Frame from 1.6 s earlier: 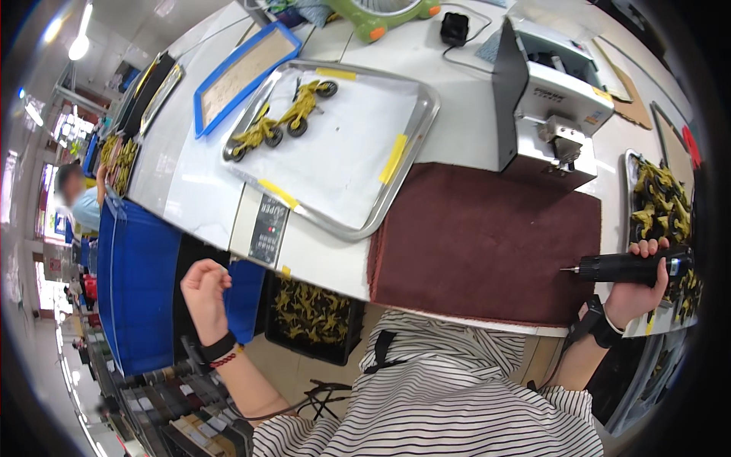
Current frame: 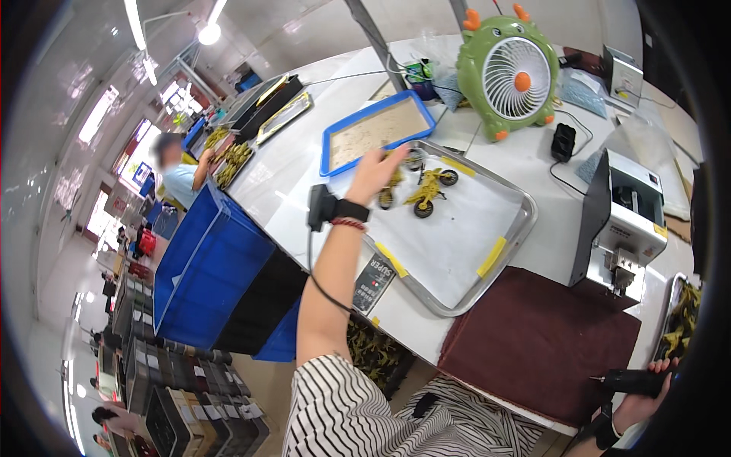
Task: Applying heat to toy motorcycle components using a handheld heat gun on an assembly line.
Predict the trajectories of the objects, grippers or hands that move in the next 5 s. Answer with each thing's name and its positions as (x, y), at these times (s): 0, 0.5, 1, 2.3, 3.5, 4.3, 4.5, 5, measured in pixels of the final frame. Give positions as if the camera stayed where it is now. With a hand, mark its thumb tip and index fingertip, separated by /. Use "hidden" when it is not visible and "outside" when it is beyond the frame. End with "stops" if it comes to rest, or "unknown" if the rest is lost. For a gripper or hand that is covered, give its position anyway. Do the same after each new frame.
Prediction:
black electric screwdriver: hidden (638, 378) (647, 384) hidden hidden (663, 313) (655, 333) (645, 333)
yellow toy motorcycle: (394, 178) (439, 182) (565, 334) (566, 316) stops
yellow toy motorcycle: (431, 189) (428, 209) (552, 353) (572, 362) (569, 352) stops
left hand: (407, 151)/(396, 167) (445, 196)/(434, 178) (527, 366)/(549, 347) (543, 383)/(578, 331) (537, 384)/(577, 349) (557, 335)/(569, 310) stops

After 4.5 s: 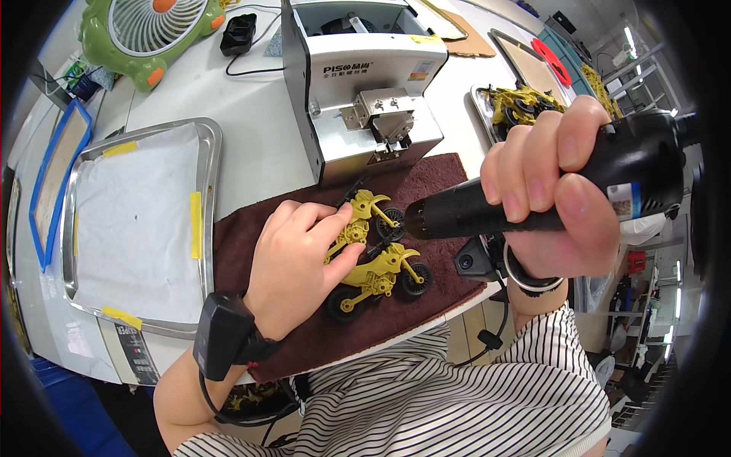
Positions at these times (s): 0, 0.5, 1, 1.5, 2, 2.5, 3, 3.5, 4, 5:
black electric screwdriver: (548, 189) (520, 197) (545, 92) (557, 279) (542, 311) (573, 127) (564, 184) (523, 270) (551, 111) (509, 316)
left hand: (352, 248)/(345, 212) (350, 249)/(346, 214) (371, 278)/(368, 244) (372, 304)/(369, 274) (375, 303)/(375, 275) (376, 299)/(378, 273) (383, 304)/(384, 275) (376, 301)/(379, 271) stops
right hand: (571, 188)/(578, 153) (502, 203)/(520, 159) (607, 34)/(579, 25) (599, 320)/(615, 267) (539, 354)/(569, 317) unknown

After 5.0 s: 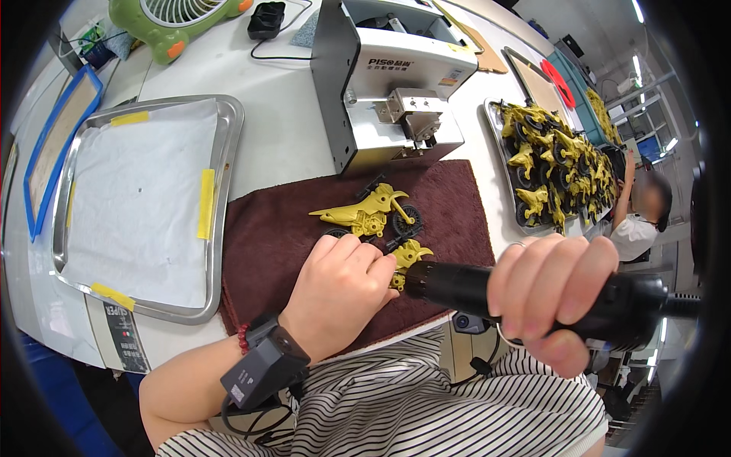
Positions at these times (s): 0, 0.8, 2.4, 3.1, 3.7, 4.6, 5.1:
black electric screwdriver: (537, 297) (530, 305) (543, 161) (548, 151) (555, 139) (506, 141) (575, 139)
left hand: (383, 298)/(388, 267) (380, 296)/(387, 265) (354, 239)/(353, 208) stops
right hand: (544, 353)/(577, 305) (539, 368)/(572, 320) (578, 154)/(573, 124) (613, 138)/(607, 113) (636, 154)/(631, 121) (513, 135)/(512, 101) (666, 148)/(652, 115)

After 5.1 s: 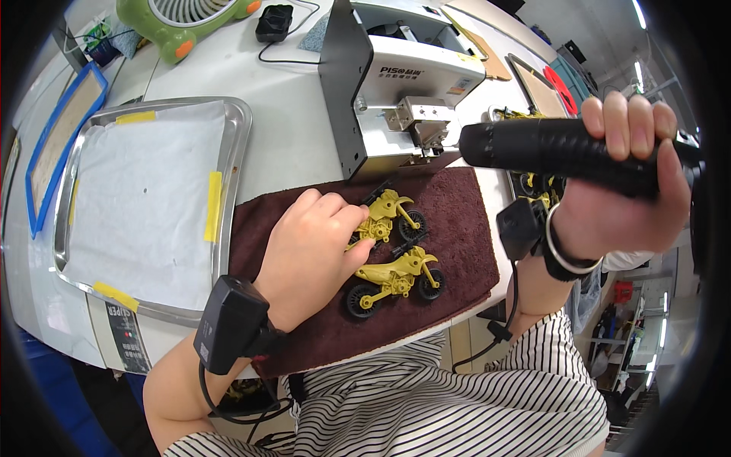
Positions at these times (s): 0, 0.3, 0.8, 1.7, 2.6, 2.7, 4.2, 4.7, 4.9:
black electric screwdriver: (577, 152) (558, 129) (534, 207) (569, 140) (497, 331) (495, 330) (544, 122) (500, 267) (485, 263)
right hand: (664, 161)/(652, 128) (615, 121)/(607, 96) (581, 232)/(585, 171) (649, 139)/(639, 108) (518, 400)/(562, 350) (517, 399)/(559, 351) (622, 108)/(606, 82) (558, 319)/(586, 256) (515, 317)/(546, 247)

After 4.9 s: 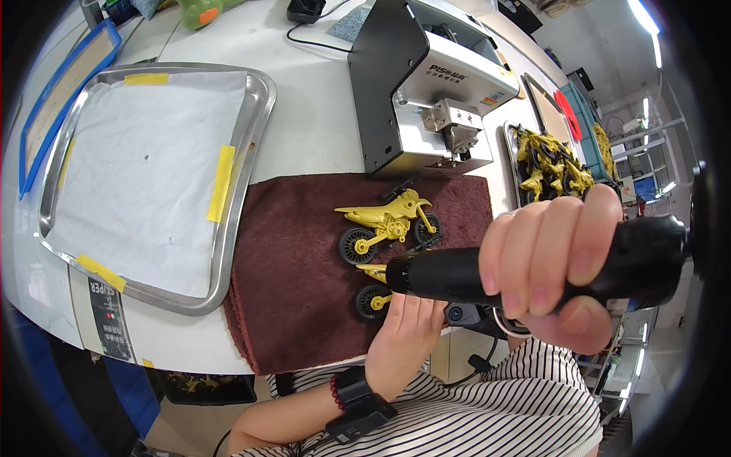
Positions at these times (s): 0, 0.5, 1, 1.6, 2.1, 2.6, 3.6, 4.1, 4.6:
black electric screwdriver: (537, 270) (531, 262) (595, 156) (584, 144) (553, 220) (530, 233) (592, 142) (544, 143) (488, 96)
left hand: (426, 315)/(428, 287) (424, 318)/(425, 285) (473, 301)/(443, 221) (455, 293)/(425, 212) (458, 280)/(430, 217) (458, 255)/(436, 199) (449, 292)/(423, 214) (453, 291)/(433, 220) (450, 299)/(423, 232)
right hand: (561, 320)/(590, 258) (542, 312)/(572, 250) (663, 160)/(651, 136) (637, 138)/(630, 113) (614, 264)/(615, 195) (512, 278)/(543, 200) (642, 125)/(628, 97) (533, 131)/(529, 88) (413, 104)/(423, 54)

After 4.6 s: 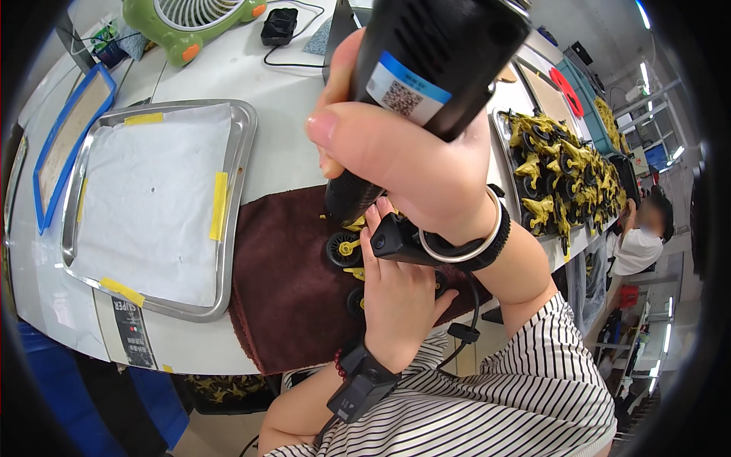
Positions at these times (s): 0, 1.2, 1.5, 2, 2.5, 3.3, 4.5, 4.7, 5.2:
black electric screwdriver: (405, 97) (546, 239) (546, 240) (536, 228) (536, 227) (518, 203) (543, 212) (601, 263) (594, 334)
yellow toy motorcycle: (356, 232) (177, 423) hidden hidden hidden hidden hidden hidden hidden
yellow toy motorcycle: (360, 280) (187, 434) hidden hidden hidden hidden hidden hidden hidden
metal tray with white liner and yellow tape: (158, 207) (158, 207) (158, 207) (158, 207) (140, 238) hidden hidden hidden hidden
left hand: (452, 295)/(417, 231) (208, 441)/(184, 422) (166, 393)/(153, 391) (168, 290)/(130, 269) (84, 308)/(91, 285) (72, 146)/(68, 142) unknown
right hand: (329, 125)/(333, 75) (596, 242)/(583, 187) (604, 234)/(587, 199) (582, 203)/(562, 178) (572, 209)/(551, 184) (530, 189)/(516, 173) (554, 203)/(538, 186) (610, 268)/(600, 236) (606, 347)/(605, 323)

